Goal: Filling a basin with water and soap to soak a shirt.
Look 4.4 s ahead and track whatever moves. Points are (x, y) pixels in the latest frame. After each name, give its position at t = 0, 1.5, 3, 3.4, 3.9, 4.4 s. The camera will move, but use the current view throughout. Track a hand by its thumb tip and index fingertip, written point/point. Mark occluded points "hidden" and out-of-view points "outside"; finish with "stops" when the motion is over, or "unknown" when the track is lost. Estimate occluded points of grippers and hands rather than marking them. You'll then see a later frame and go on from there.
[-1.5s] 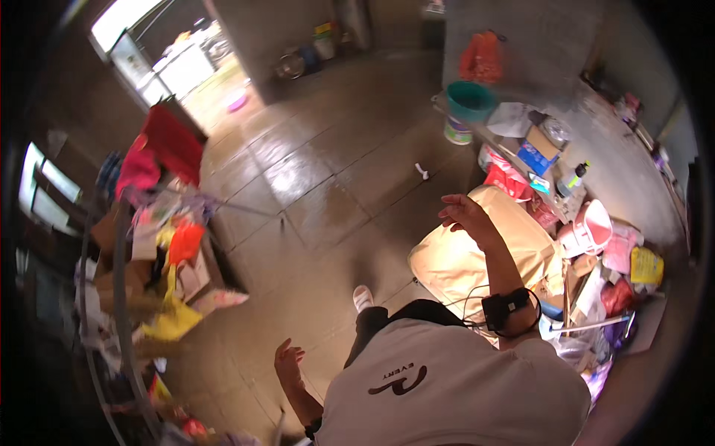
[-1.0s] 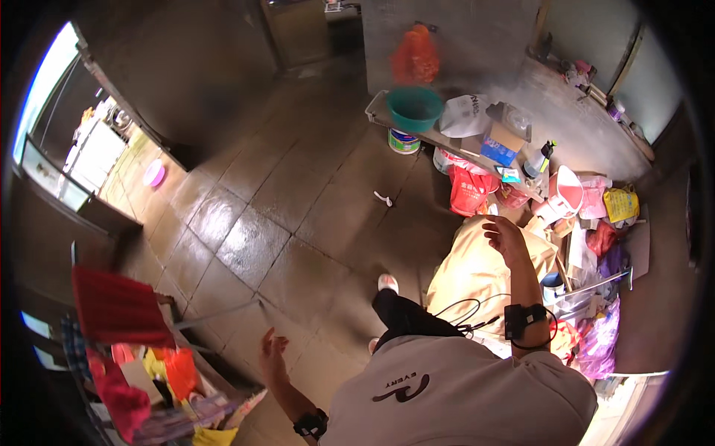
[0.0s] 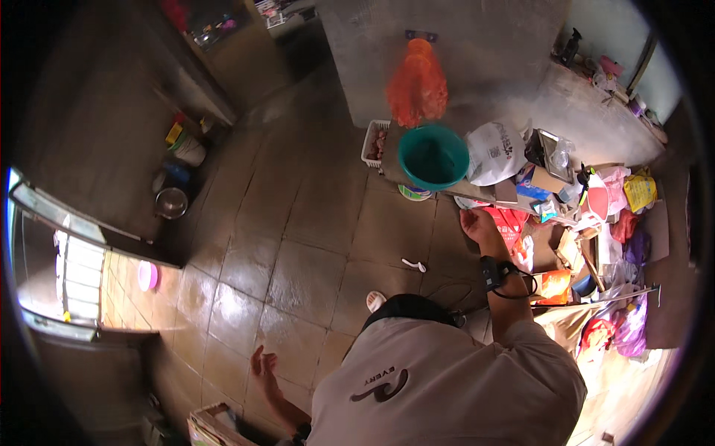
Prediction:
teal plastic basin: (432, 156) (420, 185) (147, 245) (139, 267) (121, 281) (113, 272)
left hand: (263, 355)/(262, 348) (267, 264)/(267, 263) (174, 348)/(175, 348) (160, 355)/(161, 354) (137, 353)/(138, 352) (108, 330)/(109, 329)
right hand: (473, 208)/(470, 207) (414, 196)/(409, 202) (153, 240)/(158, 242) (143, 262)/(147, 266) (123, 279)/(127, 283) (115, 274)/(119, 277)

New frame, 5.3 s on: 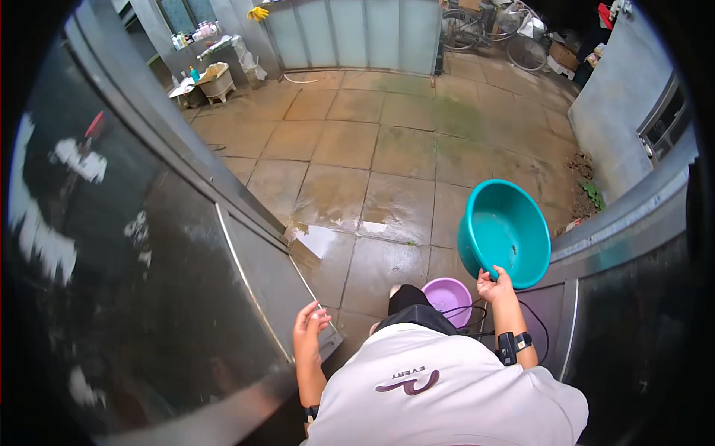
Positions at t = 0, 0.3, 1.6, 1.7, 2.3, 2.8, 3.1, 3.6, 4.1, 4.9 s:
teal plastic basin: (504, 234) (456, 158) (356, 74) (352, 72) (251, 59) (238, 57) (225, 56) (188, 70) (181, 73) (192, 73)
left hand: (315, 316)/(314, 305) (288, 261)/(287, 255) (226, 128)/(227, 128) (224, 126)/(225, 126) (189, 124)/(189, 126) (170, 97)/(171, 97) (165, 94)/(167, 95) (167, 81)/(170, 87) (174, 82)/(176, 84) (184, 76)/(186, 80)
right hand: (494, 263)/(486, 267) (452, 191)/(451, 198) (364, 83)/(362, 87) (359, 81)/(357, 84) (263, 59)/(265, 63) (245, 57)/(245, 60) (230, 57)/(230, 60) (197, 65)/(198, 67) (188, 69)/(189, 71) (194, 62)/(198, 60)

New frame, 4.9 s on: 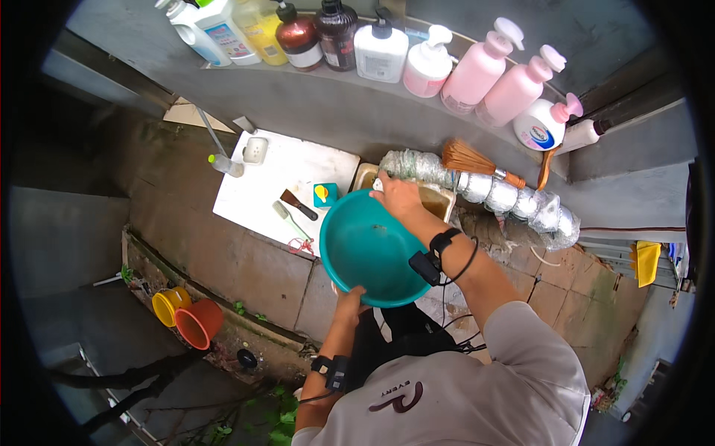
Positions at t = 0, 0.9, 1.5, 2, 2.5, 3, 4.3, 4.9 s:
teal plastic basin: (377, 248) (386, 242) (359, 251) (335, 248) (360, 230) (353, 210) (377, 233) (338, 238)
left hand: (363, 289)/(357, 281) (355, 274)/(355, 265) (333, 294)/(330, 284) (316, 317)/(308, 304) (331, 308)/(329, 297) (328, 293)/(321, 273) (332, 302)/(330, 284) (313, 289)/(311, 275)
right hand: (376, 194)/(385, 178) (387, 194)/(382, 189) (403, 259)/(404, 249) (353, 257)/(353, 226) (333, 284)/(309, 264) (380, 241)/(381, 213) (342, 228)/(319, 202) (363, 305)/(359, 276)

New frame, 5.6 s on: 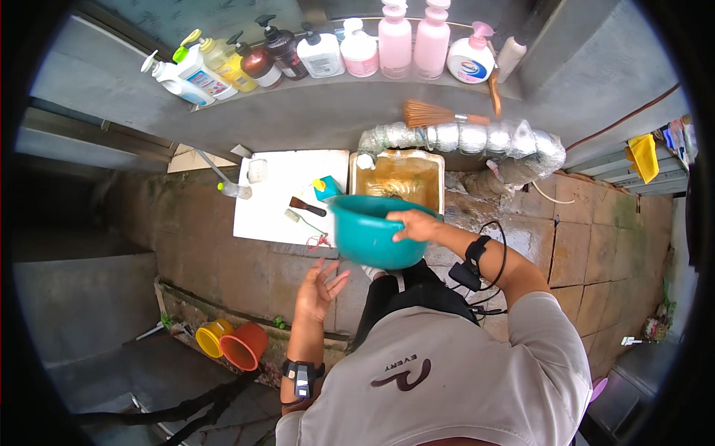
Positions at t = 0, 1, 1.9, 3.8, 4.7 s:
teal plastic basin: (382, 231) (374, 203) (386, 208) (385, 224) (391, 217)
left hand: (319, 266)/(325, 259) (363, 232)/(375, 237) (375, 247)/(371, 241) (373, 260)/(350, 247) (365, 248)/(358, 234)
right hand: (396, 240)/(390, 226) (405, 242)/(396, 238) (371, 169)/(367, 163) (417, 219)/(410, 212) (418, 243)/(417, 223)

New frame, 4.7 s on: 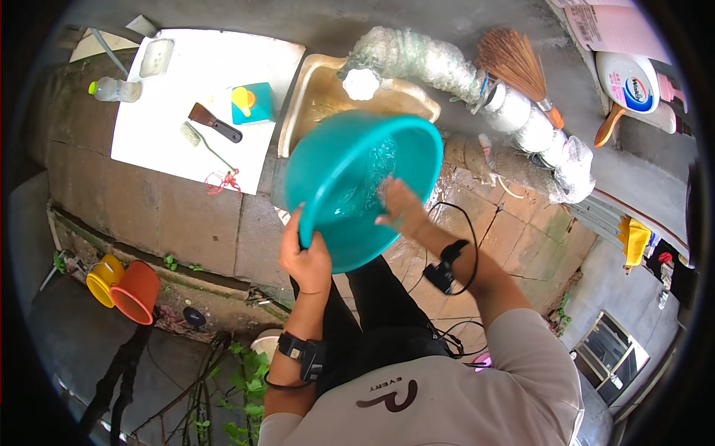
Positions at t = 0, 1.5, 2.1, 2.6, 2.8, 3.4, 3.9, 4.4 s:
teal plastic basin: (363, 190) (346, 184) (334, 184) (337, 180) (339, 184) stops
left hand: (307, 232)/(299, 209) (268, 225)/(272, 211) (254, 222)/(267, 220) (256, 230)/(268, 224) (262, 232)/(271, 232) (276, 223)/(287, 232) stops
right hand: (375, 217)/(378, 187) (291, 150)/(263, 166) (343, 197)/(340, 192) (258, 212)/(270, 212) (253, 137)/(247, 144) (318, 166)/(326, 146) (326, 144)/(321, 146) (323, 157)/(323, 147)

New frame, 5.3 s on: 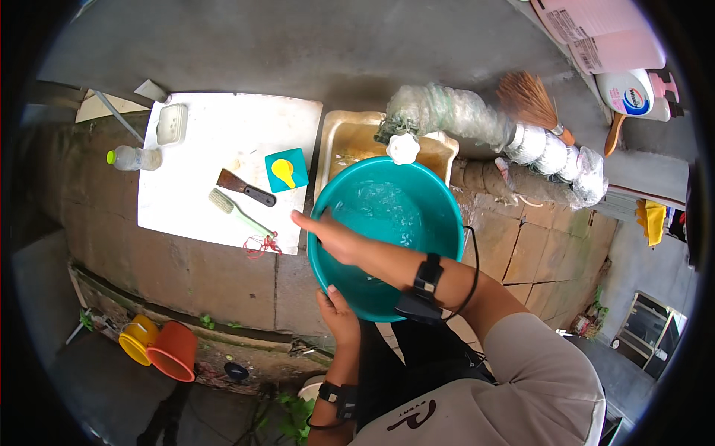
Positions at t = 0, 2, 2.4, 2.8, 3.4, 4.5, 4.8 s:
teal plastic basin: (385, 236) (384, 242) (402, 245) (393, 249) (392, 243) (404, 239) (402, 255)
left hand: (331, 287)/(338, 290) (326, 288)/(337, 294) (327, 288)/(344, 282) (329, 290)/(341, 286) (336, 274)/(341, 278) (312, 255)/(313, 254) (301, 256)/(316, 260)
right hand: (305, 207)/(317, 202) (420, 236)/(412, 209) (343, 251)/(332, 256) (381, 253)/(390, 226) (400, 270)/(396, 239) (467, 214)/(473, 176) (459, 225)/(451, 198)

